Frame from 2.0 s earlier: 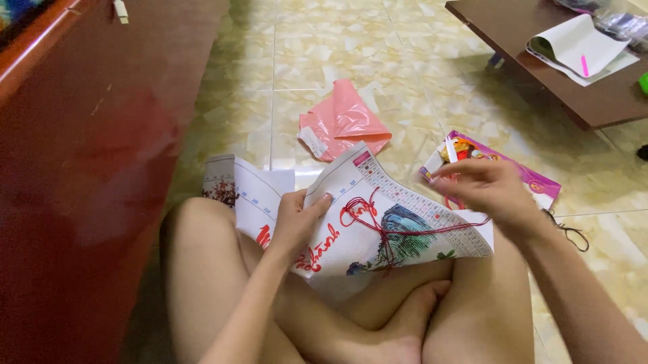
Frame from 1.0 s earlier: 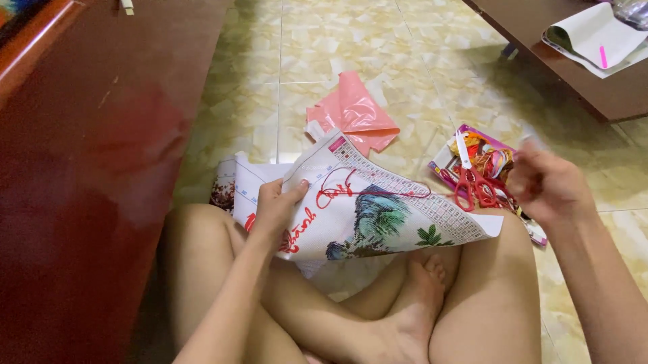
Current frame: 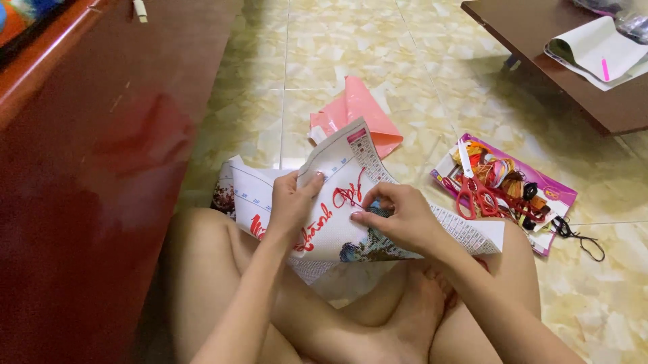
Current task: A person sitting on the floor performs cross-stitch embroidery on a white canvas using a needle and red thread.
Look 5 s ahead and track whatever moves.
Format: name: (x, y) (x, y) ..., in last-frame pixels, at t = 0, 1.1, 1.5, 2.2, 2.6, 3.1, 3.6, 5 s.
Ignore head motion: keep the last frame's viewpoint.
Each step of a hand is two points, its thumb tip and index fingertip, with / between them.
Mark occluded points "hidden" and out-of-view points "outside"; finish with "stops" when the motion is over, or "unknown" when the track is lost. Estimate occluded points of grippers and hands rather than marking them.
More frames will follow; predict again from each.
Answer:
white cross-stitch canvas: (342, 207) (341, 197) (352, 203) (357, 220) (355, 209) stops
needle with red thread: (356, 207) (411, 240) (381, 211) (376, 203) (366, 212) (385, 203) (375, 199) (375, 201)
left hand: (318, 175)/(320, 179) (302, 166)/(305, 169) (343, 168)/(345, 174) (362, 199)/(354, 198) (360, 208)/(349, 202) (369, 196)/(354, 200) (361, 184)/(356, 197) (363, 186)/(357, 201)
right hand: (358, 219)/(363, 210) (416, 250)/(421, 253) (377, 206)/(384, 202) (369, 198)/(368, 209) (367, 224)/(369, 232) (402, 174)/(392, 178) (387, 181)/(376, 186) (397, 175)/(377, 194)

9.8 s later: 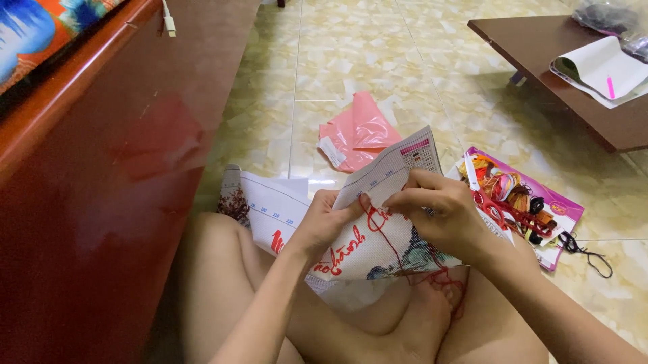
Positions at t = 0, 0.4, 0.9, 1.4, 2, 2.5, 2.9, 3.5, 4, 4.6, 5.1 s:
left hand: (369, 198)/(366, 212) (365, 199)/(363, 214) (369, 200)/(365, 215) (371, 199)/(366, 214) (372, 202)/(368, 217) (372, 201)/(368, 216) (372, 202)/(367, 217) (374, 201)/(369, 217) (378, 207)/(370, 218) (385, 221)/(373, 214) (384, 228)/(373, 217)

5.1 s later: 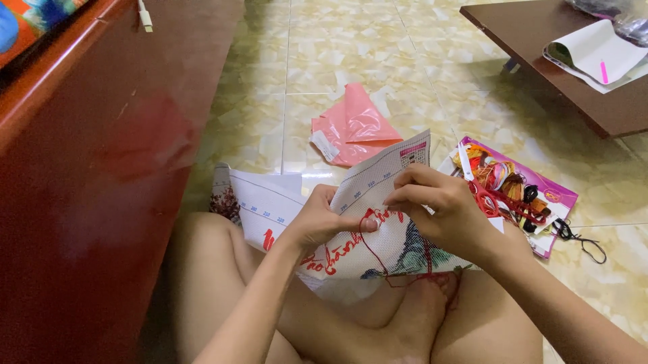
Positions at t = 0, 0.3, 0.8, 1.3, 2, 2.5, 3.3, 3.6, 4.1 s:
left hand: (379, 224)/(368, 213) (380, 225)/(370, 215) (382, 222)/(371, 211) (370, 204)/(367, 206) (379, 217)/(376, 211) (379, 223)/(376, 216) (377, 223)/(375, 214) (377, 222)/(375, 214) (380, 230)/(377, 216)
right hand: (392, 197)/(387, 207) (391, 198)/(388, 208) (393, 197)/(389, 210) (393, 198)/(388, 209) (394, 214)/(390, 209) stops

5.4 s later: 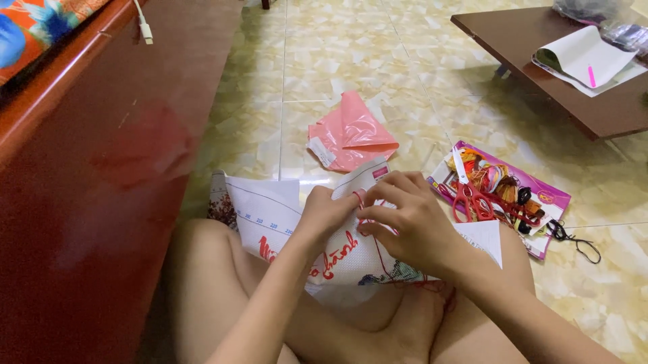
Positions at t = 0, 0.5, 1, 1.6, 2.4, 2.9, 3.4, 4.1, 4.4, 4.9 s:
white cross-stitch canvas: (346, 235) (347, 229) (355, 228) (338, 206) (346, 204) (349, 204) (351, 204) (352, 212) stops
needle with red thread: (362, 216) (356, 213) (473, 215) (442, 212) (431, 259) (361, 222) (380, 231) (386, 202) stops
left hand: (364, 197)/(352, 206) (347, 188)/(343, 202) (345, 199)/(335, 205) (285, 164)/(294, 182) (287, 161)/(297, 178) (316, 154)/(332, 168) (306, 157)/(323, 170) (328, 163)/(345, 182) stops
right hand: (358, 222)/(360, 217) (352, 210)/(341, 207) (510, 176)/(507, 180) (488, 177)/(482, 188) (488, 230)/(483, 218) (353, 226)/(365, 223) (382, 244)/(386, 246) (408, 186)/(380, 188) (394, 196)/(385, 196) (392, 195)/(386, 203)

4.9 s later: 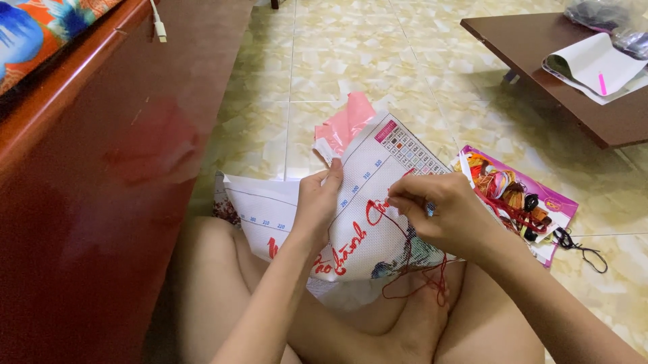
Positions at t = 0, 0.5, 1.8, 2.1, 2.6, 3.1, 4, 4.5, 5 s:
left hand: (333, 161)/(350, 181) (334, 159)/(350, 183) (382, 188)/(366, 186) (381, 187)/(366, 184) (382, 182)/(365, 179) (384, 184)/(366, 182) (384, 186)/(368, 183) stops
right hand: (398, 196)/(392, 204) (395, 196)/(393, 210) (387, 212)/(389, 210) (384, 212)/(388, 210) (386, 209)/(385, 208) (383, 210)/(386, 209) (390, 210)/(391, 207) (396, 211)/(397, 205) (396, 205)/(394, 203)

